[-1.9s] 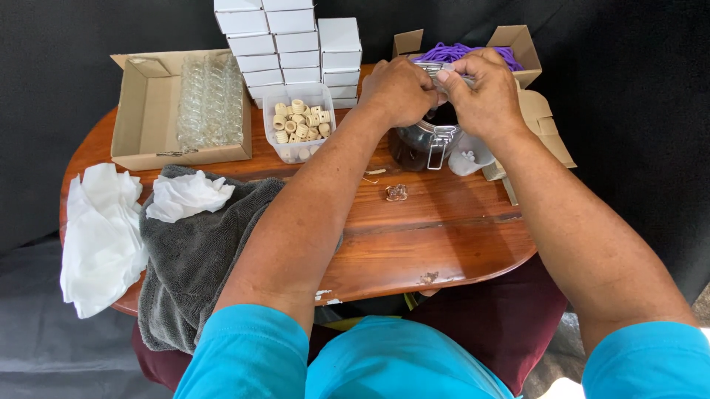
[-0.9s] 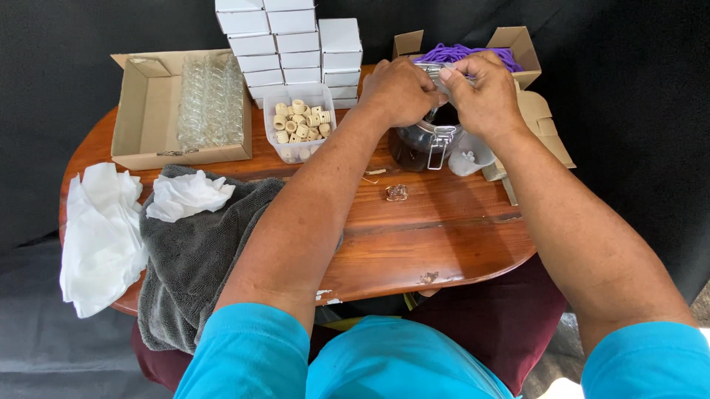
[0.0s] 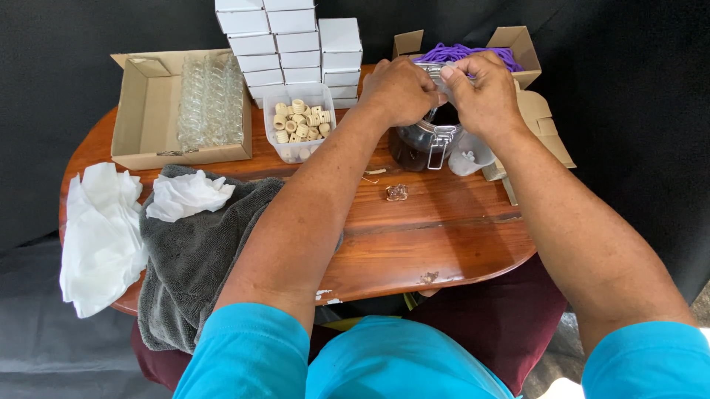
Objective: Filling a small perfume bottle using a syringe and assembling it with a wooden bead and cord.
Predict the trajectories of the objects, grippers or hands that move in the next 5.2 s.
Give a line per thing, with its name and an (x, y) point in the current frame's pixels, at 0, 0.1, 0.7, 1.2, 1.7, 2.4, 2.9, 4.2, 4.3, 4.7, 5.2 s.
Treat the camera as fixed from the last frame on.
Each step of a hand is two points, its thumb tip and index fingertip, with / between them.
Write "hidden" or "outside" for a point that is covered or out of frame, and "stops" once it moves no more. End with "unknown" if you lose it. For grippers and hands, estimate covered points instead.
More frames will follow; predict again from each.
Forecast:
clear plastic syringe: (443, 90) (442, 89) (442, 90) (442, 90) (443, 91) (445, 93) (476, 81) (465, 100) (461, 106) (457, 117) (451, 130)
small glass perfume bottle: (396, 193) (396, 193) (396, 193) (396, 193) (396, 193) (396, 193) (396, 193) (420, 168) (422, 171) (424, 179) (423, 188)
left hand: (447, 97)/(433, 110) (447, 97)/(433, 111) (446, 98)/(434, 111) (445, 98)/(435, 109) (447, 97)/(432, 111) (426, 80)/(419, 66) (406, 204)/(388, 153) (433, 177)/(438, 158) (436, 181)/(441, 161) (440, 186)/(445, 167) (439, 194)/(445, 164)
right hand: (448, 69)/(448, 73) (447, 69)/(448, 74) (448, 69)/(448, 74) (448, 68)/(449, 73) (448, 68)/(450, 74) (457, 62)/(456, 74) (489, 53)/(493, 61) (489, 59)/(485, 67) (481, 65)/(479, 70) (474, 78)/(473, 82) (453, 100)/(463, 99)

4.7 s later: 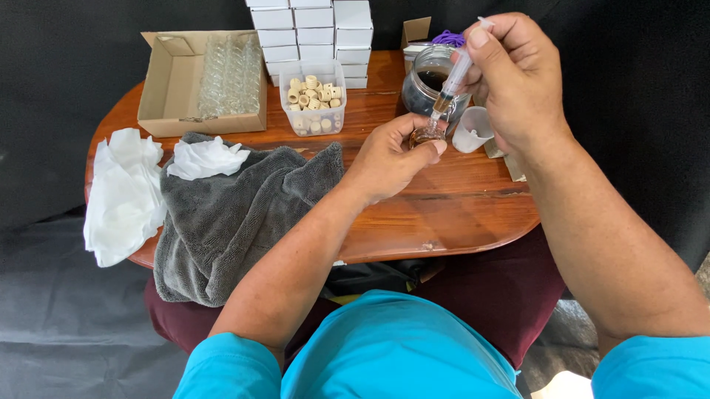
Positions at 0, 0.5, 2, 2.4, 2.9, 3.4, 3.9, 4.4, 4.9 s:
clear plastic syringe: (458, 71) (452, 86) (444, 68) stops
left hand: (442, 145)/(447, 128) (441, 152)/(447, 125) (440, 139)/(450, 108) stops
right hand: (473, 31)/(473, 38) (454, 56)/(464, 56) (438, 51)/(446, 13) stops

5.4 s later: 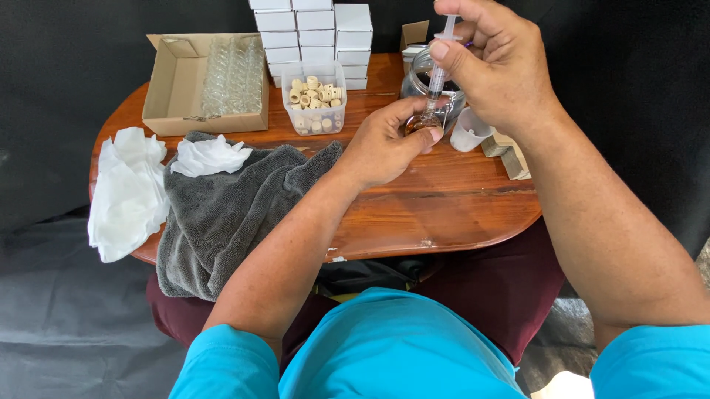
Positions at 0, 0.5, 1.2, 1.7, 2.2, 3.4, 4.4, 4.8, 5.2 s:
clear plastic syringe: (438, 69) (438, 69) (439, 69) (438, 69) (438, 69) (434, 72) (445, 72) (486, 103) (527, 87)
small glass perfume bottle: (424, 123) (422, 124) (422, 123) (422, 123) (421, 122) (418, 122) (420, 119) (406, 147) (403, 163)
left hand: (438, 131)/(449, 101) (437, 131)/(448, 102) (438, 131)/(449, 101) (438, 130)/(447, 101) (437, 130)/(448, 102) (435, 130)/(445, 103) (434, 127)/(436, 101) (419, 156)/(421, 139) (413, 170)/(414, 155)
right hand: (434, 43)/(438, 9) (431, 44)/(435, 9) (433, 44)/(437, 11) (432, 43)/(436, 11) (431, 43)/(435, 11) (429, 42)/(430, 15) (449, 38)/(462, 48) (485, 89)/(498, 65) (537, 77)/(548, 62)

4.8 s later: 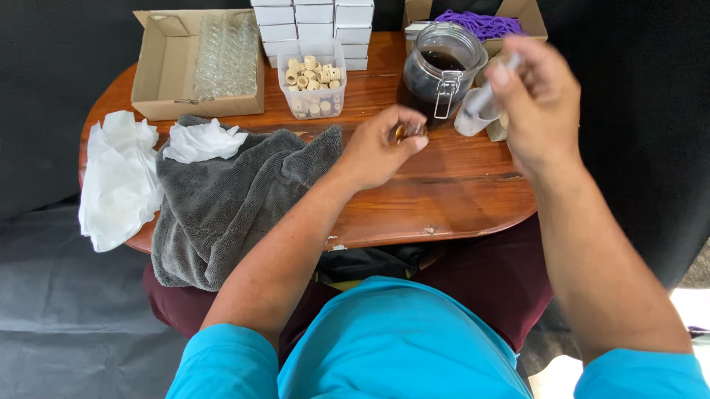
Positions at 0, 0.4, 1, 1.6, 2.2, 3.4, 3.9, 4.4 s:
clear plastic syringe: (494, 84) (536, 68) (485, 41) hidden hidden hidden hidden hidden
small glass perfume bottle: (408, 132) (404, 150) stops
left hand: (422, 142)/(424, 124) (415, 157)/(415, 141) (417, 160)/(414, 144) (416, 162)/(414, 140) (411, 163)/(410, 142) stops
right hand: (493, 70)/(508, 42) (547, 57)/(559, 41) (483, 40)/(489, 33) (482, 126)/(486, 112) (472, 133)/(473, 122) (474, 132)/(475, 119) (476, 130)/(475, 124) (475, 126)/(478, 120)

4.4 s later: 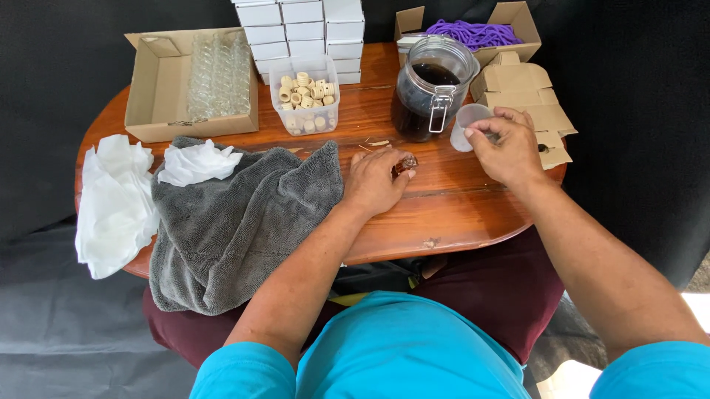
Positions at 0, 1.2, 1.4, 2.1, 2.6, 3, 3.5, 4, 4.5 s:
small white plastic stopper: (467, 132) hidden hidden hidden hidden hidden hidden hidden (412, 160)
right hand: (471, 135)/(474, 129) (426, 164)/(422, 155) (419, 165)/(416, 157) (412, 169)/(413, 163) (412, 169)/(411, 164) (413, 169)/(410, 165) (413, 168)/(411, 165) (411, 170)/(411, 165) (414, 170)/(412, 151)

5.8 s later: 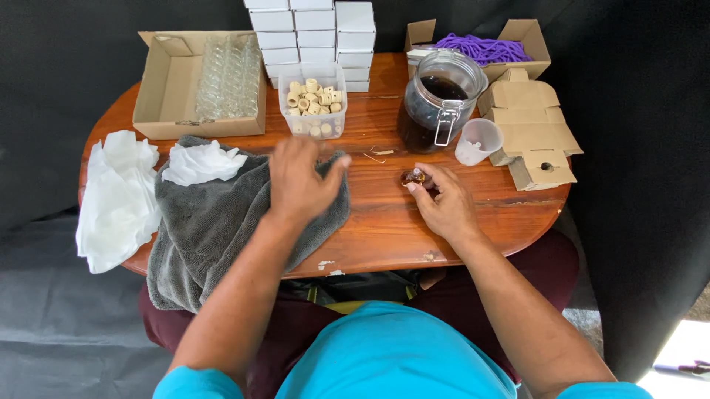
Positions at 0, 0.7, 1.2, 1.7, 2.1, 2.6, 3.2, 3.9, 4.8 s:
wooden bead cap: hidden hidden hidden (358, 96) (383, 148) (385, 152) stops
purple cord: hidden hidden hidden hidden hidden hidden hidden outside (495, 181)
left hand: (345, 161)/(329, 154) (298, 97)/(306, 103) (305, 96)/(308, 91) (357, 109)/(359, 91) (387, 155)/(386, 137) (389, 158)/(389, 141) (391, 161)/(390, 146) (391, 159)/(390, 145) (387, 163)/(386, 146)
right hand: (412, 184)/(417, 163) (415, 184)/(419, 165) (414, 185)/(419, 166) (414, 186)/(428, 162) (448, 180)/(455, 166) (513, 53)/(510, 51) (476, 52)/(474, 57) outside (510, 176)/(512, 158)

